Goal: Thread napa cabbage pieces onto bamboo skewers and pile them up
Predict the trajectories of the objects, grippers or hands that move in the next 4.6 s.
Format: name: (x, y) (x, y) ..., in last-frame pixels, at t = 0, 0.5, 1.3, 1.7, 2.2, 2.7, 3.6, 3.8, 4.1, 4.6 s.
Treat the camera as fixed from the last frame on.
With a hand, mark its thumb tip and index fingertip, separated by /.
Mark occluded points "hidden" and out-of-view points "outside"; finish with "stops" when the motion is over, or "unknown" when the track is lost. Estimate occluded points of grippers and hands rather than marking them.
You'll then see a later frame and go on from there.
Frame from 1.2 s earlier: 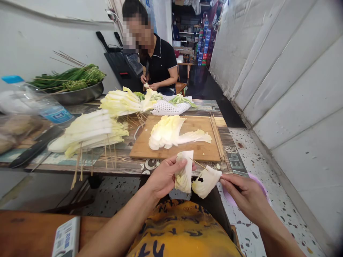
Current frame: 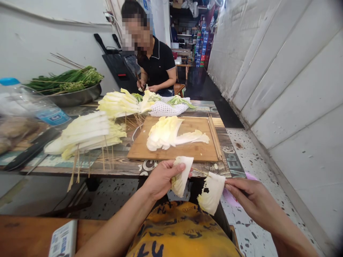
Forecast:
bamboo skewer with holed cabbage leaf: (212, 192) (210, 194) (200, 197) (210, 181) (219, 180) (213, 183) (208, 186) (210, 187) (208, 188) (207, 191)
broad napa cabbage piece: (182, 176) (184, 176) (187, 184) (199, 168) (210, 165) (203, 168) (196, 174) (196, 174) (194, 176) (194, 179)
narrow napa cabbage piece: (190, 137) (190, 137) (190, 137) (190, 137) (189, 132) (181, 159) (174, 162) (152, 152) (175, 174) (175, 176)
left hand: (187, 165)/(189, 168) (189, 166)/(192, 171) (195, 171)/(194, 175) (185, 155)/(187, 150) (186, 139)/(189, 140) (179, 162)/(179, 155) (171, 158)/(175, 157) (155, 148)/(158, 144) (178, 169)/(182, 166) (181, 167)/(184, 166)
right hand: (226, 186)/(217, 187) (225, 184)/(215, 186) (213, 180)/(203, 180) (223, 175)/(214, 174) (235, 176)/(227, 174) (227, 179)/(218, 177) (221, 182)/(211, 179) (222, 183)/(211, 180) (220, 183)/(209, 180) (219, 186)/(208, 183)

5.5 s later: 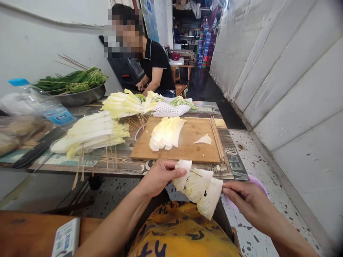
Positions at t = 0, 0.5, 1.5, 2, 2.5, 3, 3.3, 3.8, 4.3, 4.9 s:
bamboo skewer with holed cabbage leaf: (211, 197) (206, 199) (236, 151) (209, 143) (208, 145) (206, 144) (208, 143) (228, 143) (239, 139) (212, 189)
broad napa cabbage piece: (197, 185) (194, 190) (236, 138) (201, 139) (201, 140) (199, 139) (200, 139) (223, 134) (242, 127) (202, 178)
narrow napa cabbage piece: (182, 175) (186, 179) (240, 123) (194, 136) (194, 137) (192, 137) (194, 136) (220, 124) (246, 115) (195, 169)
slender napa cabbage piece: hidden hidden hidden hidden hidden (177, 131) (177, 131) (177, 129) (173, 120) (174, 177)
small triangular cabbage scrap: (204, 140) (204, 140) (204, 140) hidden hidden hidden hidden (206, 144) (193, 152) (193, 152)
left hand: (188, 172)/(190, 171) (192, 176)/(193, 176) (173, 148)/(176, 144) (198, 167)/(200, 150) (199, 168)/(201, 153) (199, 168)/(200, 153) (198, 167)/(202, 152) (178, 143)/(181, 144) (168, 132)/(172, 122) (179, 156)/(181, 161)
right hand: (222, 189)/(211, 189) (219, 187)/(210, 191) (251, 163)/(245, 159) (210, 162)/(206, 157) (221, 169)/(211, 162) (215, 167)/(206, 159) (209, 163)/(205, 160) (241, 150)/(236, 144) (253, 146)/(250, 156) (220, 181)/(225, 194)

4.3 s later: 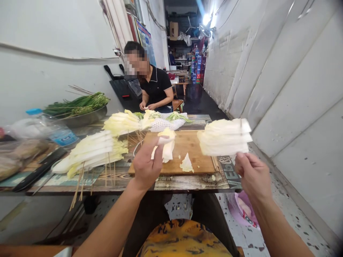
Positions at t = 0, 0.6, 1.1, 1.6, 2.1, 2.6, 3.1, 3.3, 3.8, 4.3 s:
bamboo skewer with holed cabbage leaf: (225, 148) (205, 199) (205, 202) (207, 204) (208, 206) (209, 205) (208, 205) (209, 205) (210, 210) (204, 208)
broad napa cabbage piece: (226, 138) (195, 189) (196, 191) (198, 192) (199, 193) (199, 192) (199, 191) (199, 192) (199, 196) (194, 193)
narrow napa cabbage piece: (227, 127) (188, 180) (189, 182) (190, 183) (191, 183) (192, 182) (192, 182) (192, 182) (191, 186) (187, 184)
slender napa cabbage piece: (165, 136) (168, 189) (169, 185) (172, 182) (173, 182) (170, 187) (172, 188) (173, 185) (176, 183) (177, 180)
left hand: (161, 146)/(164, 138) (173, 168)/(175, 173) (173, 169)/(175, 174) (177, 172)/(180, 174) (180, 177)/(183, 176) (176, 172)/(179, 173) (177, 172)/(179, 174) (178, 172)/(181, 175) (180, 176)/(184, 179) (181, 175)/(184, 174)
right hand: (237, 154)/(236, 164) (212, 190)/(219, 203) (213, 192)/(226, 205) (214, 192)/(228, 204) (215, 189)/(228, 202) (218, 191)/(229, 206) (217, 191)/(228, 205) (217, 190)/(228, 205) (217, 191)/(232, 204) (211, 188)/(224, 202)

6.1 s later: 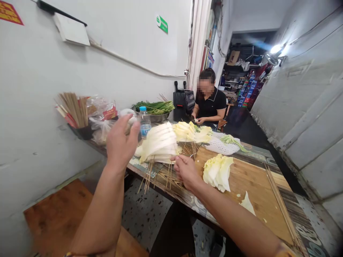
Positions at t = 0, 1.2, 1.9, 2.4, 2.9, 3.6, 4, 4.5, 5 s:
bamboo skewer with holed cabbage leaf: (160, 150) (168, 151) stops
broad napa cabbage piece: (159, 141) (166, 145) stops
narrow napa cabbage piece: (159, 134) (167, 140) stops
slender napa cabbage piece: (159, 128) (167, 136) stops
thin bamboo skewer: hidden hidden hidden (302, 179) (290, 230) (263, 210) (251, 222) (262, 228) (264, 231)
long napa cabbage piece: hidden (219, 169) (221, 170) (231, 167) (238, 176) (240, 192) (237, 219) (238, 222) (239, 223)
left hand: (140, 123)/(136, 113) (220, 180)/(223, 177) (221, 178)/(221, 181) (231, 172)/(231, 173) (243, 174)/(241, 173) (240, 178)/(241, 178) (241, 208)/(238, 206) (243, 208)/(241, 207) (246, 209)/(242, 208)
right hand: (172, 156)/(169, 159) (275, 193)/(276, 192) unknown

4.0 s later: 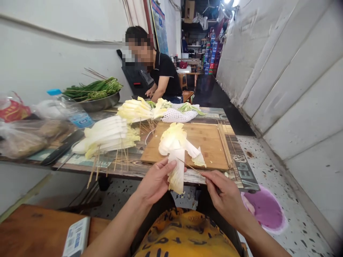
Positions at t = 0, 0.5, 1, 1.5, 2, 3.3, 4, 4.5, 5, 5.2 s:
thin bamboo skewer: (192, 168) (199, 168) (200, 169) (201, 172) (203, 177) (234, 174) (222, 178) (217, 178) stops
long napa cabbage piece: (176, 170) (175, 172) (175, 173) (179, 174) (184, 178) (224, 185) (218, 190) stops
pale napa cabbage piece: (191, 148) (191, 148) (191, 148) (191, 148) (191, 148) (194, 148) (192, 166) (190, 174) stops
left hand: (178, 161)/(181, 160) (178, 160)/(181, 160) (179, 160)/(182, 160) (184, 166)/(186, 169) (190, 170)/(192, 175) (192, 149)/(196, 151) (198, 158)/(199, 157) (195, 162)/(197, 164) (196, 162)/(198, 164) (198, 164)/(198, 167)
right hand: (208, 180)/(198, 175) (226, 187)/(211, 174) (229, 187)/(212, 175) (228, 187)/(212, 177) (224, 187)/(211, 179) (245, 189)/(236, 186) (239, 192)/(227, 188) (233, 190)/(221, 184) stops

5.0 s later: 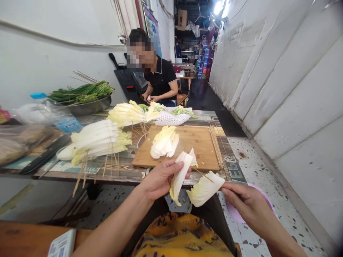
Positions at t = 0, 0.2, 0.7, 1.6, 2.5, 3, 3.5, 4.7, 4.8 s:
thin bamboo skewer: (207, 178) (208, 178) (209, 180) (205, 177) (208, 174) (207, 193) (209, 197) (207, 183) (206, 185)
long napa cabbage piece: (206, 188) (207, 189) (209, 192) (204, 186) (208, 175) (200, 191) (206, 196) (208, 188) (208, 189)
pale napa cabbage piece: (180, 176) (181, 175) (183, 174) (191, 181) (194, 170) (193, 183) hidden (194, 184) (193, 186)
left hand: (186, 163)/(188, 165) (187, 165)/(189, 168) (188, 170)/(190, 172) (197, 176)/(198, 175) (188, 169)/(186, 145) (197, 192)/(197, 192) (207, 196)/(200, 202) (187, 179)/(188, 176) (189, 178)/(188, 184)
right hand: (222, 190)/(211, 185) (223, 190)/(212, 185) (226, 192)/(214, 185) (215, 186)/(204, 183) (218, 182)/(211, 182) (215, 198)/(207, 200) (212, 199)/(209, 209) (220, 190)/(215, 194) (219, 191)/(214, 195)

